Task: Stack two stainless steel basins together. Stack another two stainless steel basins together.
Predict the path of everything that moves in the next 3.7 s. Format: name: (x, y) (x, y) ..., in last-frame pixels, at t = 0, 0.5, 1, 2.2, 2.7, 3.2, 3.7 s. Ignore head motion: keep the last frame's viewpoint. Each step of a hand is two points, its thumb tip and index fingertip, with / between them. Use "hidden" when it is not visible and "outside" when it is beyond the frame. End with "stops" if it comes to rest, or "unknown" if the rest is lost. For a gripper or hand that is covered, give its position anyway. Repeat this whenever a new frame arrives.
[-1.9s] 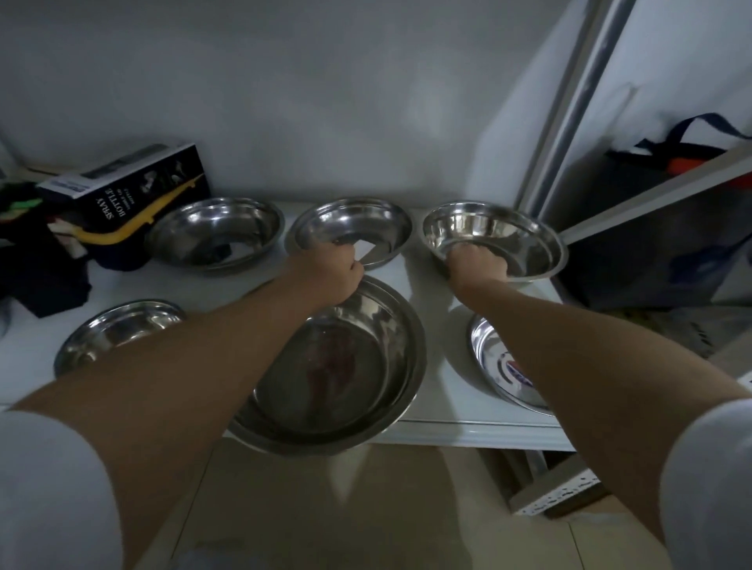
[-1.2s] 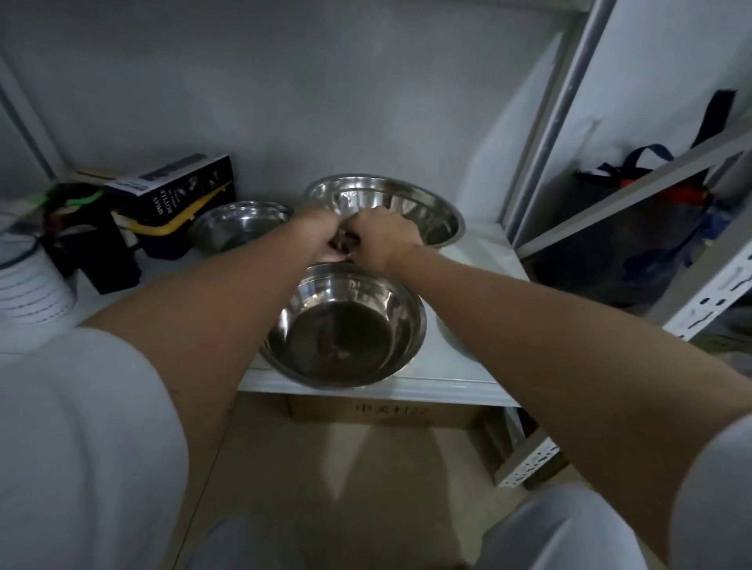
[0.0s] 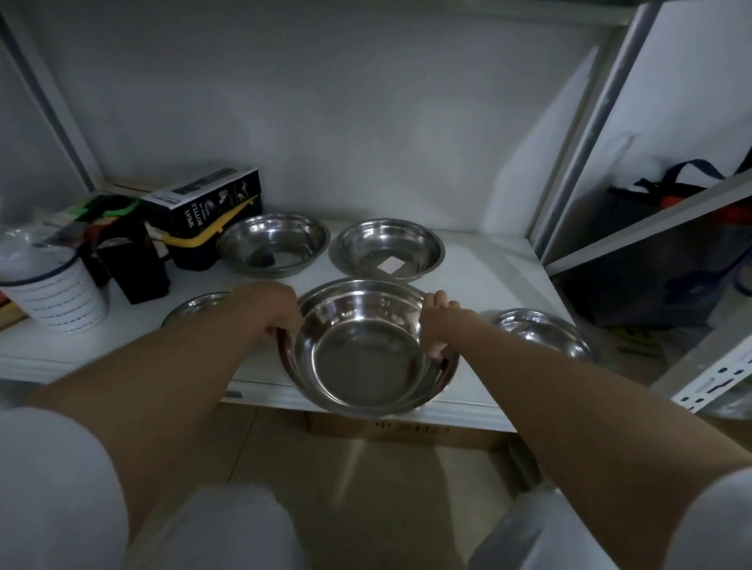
medium steel basin: (273, 243) (273, 243) (280, 232) (390, 231) (389, 248) stops
right hand: (438, 354)/(430, 299) (410, 264)/(420, 268) (418, 238)/(432, 235) (437, 233)/(438, 230) (433, 252)/(437, 249) (430, 267)/(437, 260) (426, 257)/(444, 247)

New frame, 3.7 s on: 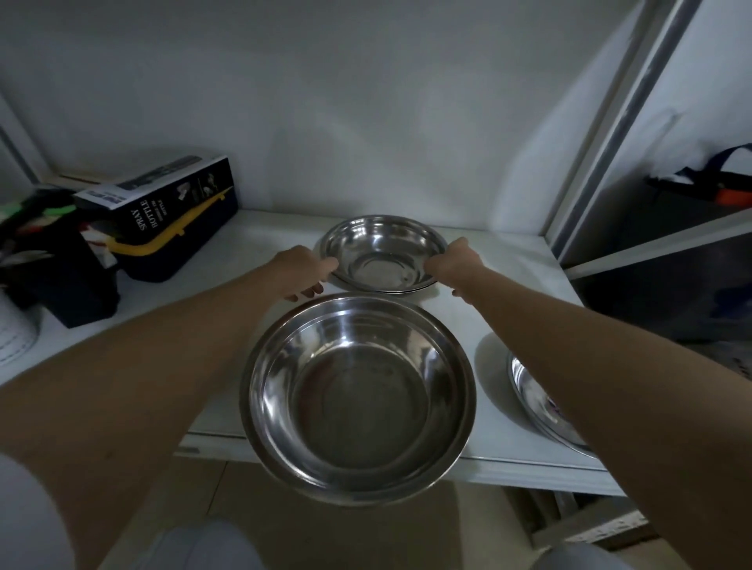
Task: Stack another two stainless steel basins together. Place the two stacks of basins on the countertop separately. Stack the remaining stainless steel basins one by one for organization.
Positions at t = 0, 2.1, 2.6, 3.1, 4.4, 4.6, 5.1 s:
large steel basin: (357, 404) (312, 268) (309, 271) (306, 274) (294, 279) stops
large shiny steel basin: (358, 397) (312, 262) (309, 265) (307, 268) (293, 274) stops
medium steel basin: (382, 254) (455, 285) stops
steel basin with white label: (382, 259) (455, 289) stops
steel basin with red sticker: (552, 404) (552, 404) (552, 404) (552, 404) (496, 404) (439, 410) (423, 404)
left hand: (335, 264)/(326, 285) (243, 255)/(224, 267) unknown
right hand: (430, 265)/(451, 251) (499, 306)/(497, 305) unknown

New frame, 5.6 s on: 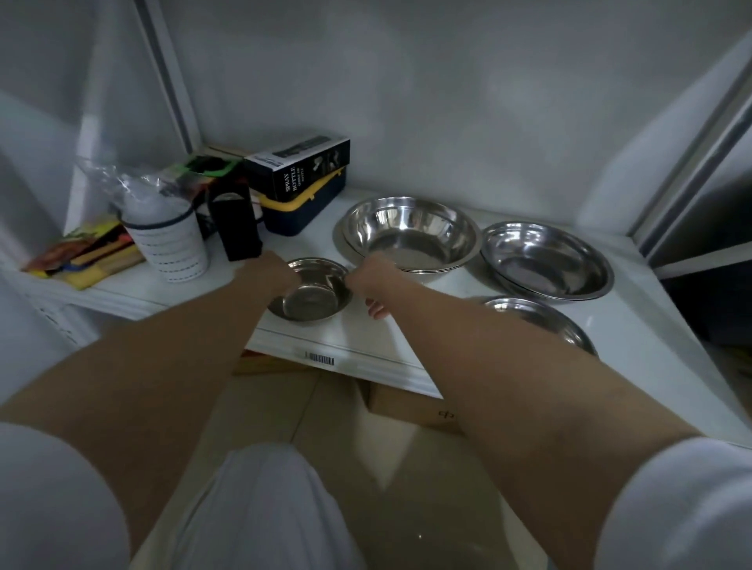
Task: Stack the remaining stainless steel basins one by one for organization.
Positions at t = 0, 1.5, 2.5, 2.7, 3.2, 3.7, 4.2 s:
medium steel basin: (545, 260) (545, 260) (532, 211) (471, 200) (414, 221) (412, 231) (414, 233)
steel basin with white label: (545, 264) (545, 264) (530, 218) (468, 207) (413, 227) (410, 237) hidden
small steel basin: (308, 289) (407, 324) stops
left hand: (292, 290)/(281, 291) (434, 244)/(421, 253) (492, 210)/(480, 209) (433, 197)/(423, 200) (364, 221)/(353, 225) (367, 234)/(346, 217) (491, 255)/(478, 275)
right hand: (352, 280)/(358, 289) (489, 256)/(496, 257) (577, 222)/(590, 217) (513, 209)/(524, 201) (451, 237)/(474, 223) (455, 253)/(461, 239) (528, 275)/(530, 280)

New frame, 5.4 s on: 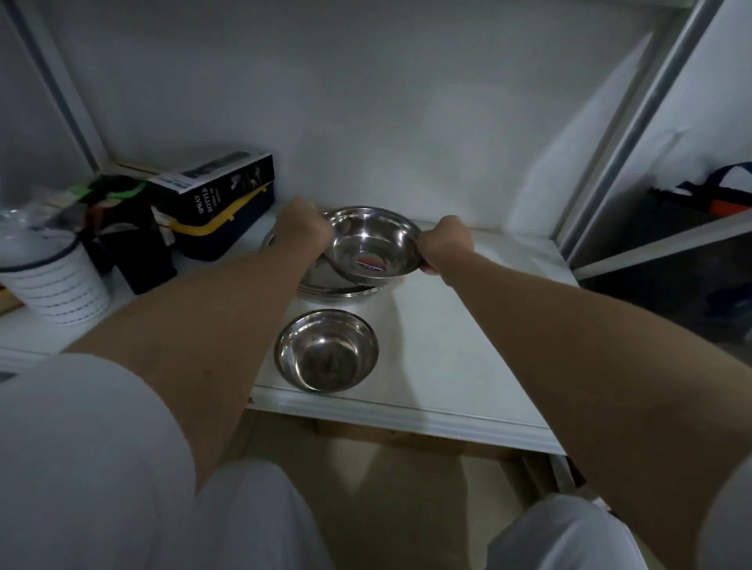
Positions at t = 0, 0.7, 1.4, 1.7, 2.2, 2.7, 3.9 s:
steel basin with red sticker: (370, 244) (335, 256) stops
small steel basin: (325, 350) (325, 350) (325, 350) (327, 350) (330, 307) (336, 256) (336, 262)
left hand: (322, 225)/(318, 219) (297, 248)/(288, 244) (305, 286)/(296, 289) (286, 321)/(280, 327) (290, 283)/(284, 276) (289, 230)/(288, 236) (315, 256)/(307, 253)
right hand: (424, 239)/(426, 242) (361, 262)/(366, 270) (371, 278)/(375, 277) (370, 331)/(372, 335) (369, 278)/(372, 282) (371, 242)/(373, 239) (349, 258)/(357, 265)

